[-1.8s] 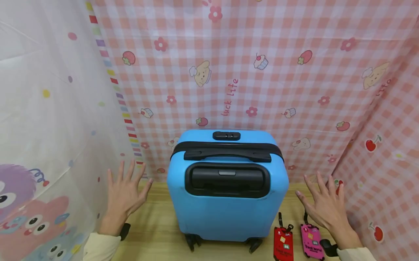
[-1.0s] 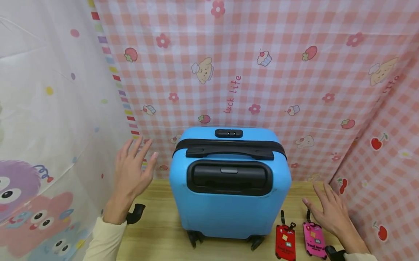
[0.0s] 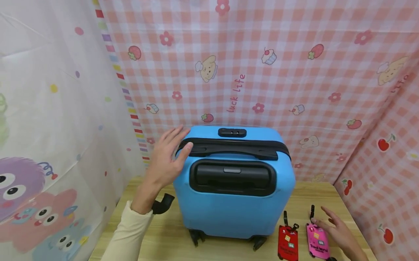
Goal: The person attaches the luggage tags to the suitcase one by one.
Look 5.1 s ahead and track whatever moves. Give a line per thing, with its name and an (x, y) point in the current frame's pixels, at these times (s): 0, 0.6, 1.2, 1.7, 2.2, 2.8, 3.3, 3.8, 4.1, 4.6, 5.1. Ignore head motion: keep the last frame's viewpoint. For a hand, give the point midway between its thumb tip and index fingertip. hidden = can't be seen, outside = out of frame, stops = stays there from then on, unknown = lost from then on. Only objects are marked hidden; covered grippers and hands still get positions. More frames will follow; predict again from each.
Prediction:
pink luggage tag: (318, 241) (318, 241) (318, 241) (315, 242) (313, 244) (312, 242) (312, 236) (315, 216) (314, 210) (317, 198) (321, 190)
left hand: (191, 137) (206, 144) (205, 147) unknown
right hand: (311, 206) (310, 216) (308, 220) (307, 221) (310, 223) (309, 222) (309, 215) (313, 196) (314, 189) (320, 176) (327, 167)

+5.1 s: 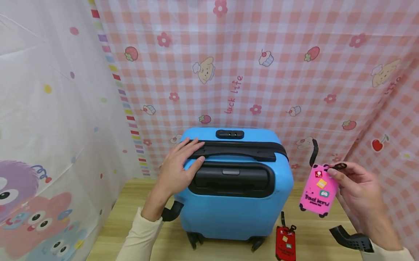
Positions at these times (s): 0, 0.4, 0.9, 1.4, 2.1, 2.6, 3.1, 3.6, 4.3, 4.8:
pink luggage tag: (319, 191) (312, 187) (291, 192) (273, 195) (256, 208) (254, 205) (250, 201) (244, 195) (243, 183) (245, 189)
right hand: (324, 167) (318, 163) (295, 165) (272, 168) (251, 175) (246, 173) (240, 170) (235, 164) (236, 156) (237, 160)

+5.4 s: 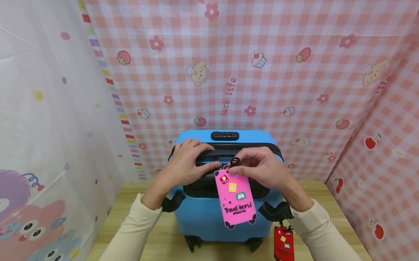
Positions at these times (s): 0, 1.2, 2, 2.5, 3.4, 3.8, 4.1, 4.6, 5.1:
pink luggage tag: (235, 197) (223, 194) (224, 193) (220, 190) (216, 188) (216, 188) (214, 187) stops
left hand: (216, 157) (216, 151) (214, 145) (210, 139) stops
right hand: (230, 169) (221, 169) (221, 169) (219, 167) (213, 165) (213, 164) (213, 163) (214, 157) (213, 156)

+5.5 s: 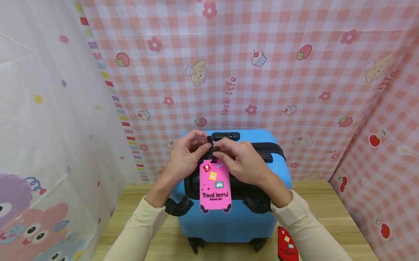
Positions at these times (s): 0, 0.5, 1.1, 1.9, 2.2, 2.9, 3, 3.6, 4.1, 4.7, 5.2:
left hand: (210, 141) (211, 142) (213, 145) (213, 147) (213, 147) (212, 147) (213, 147) (212, 146) (213, 145) (216, 147) (215, 149)

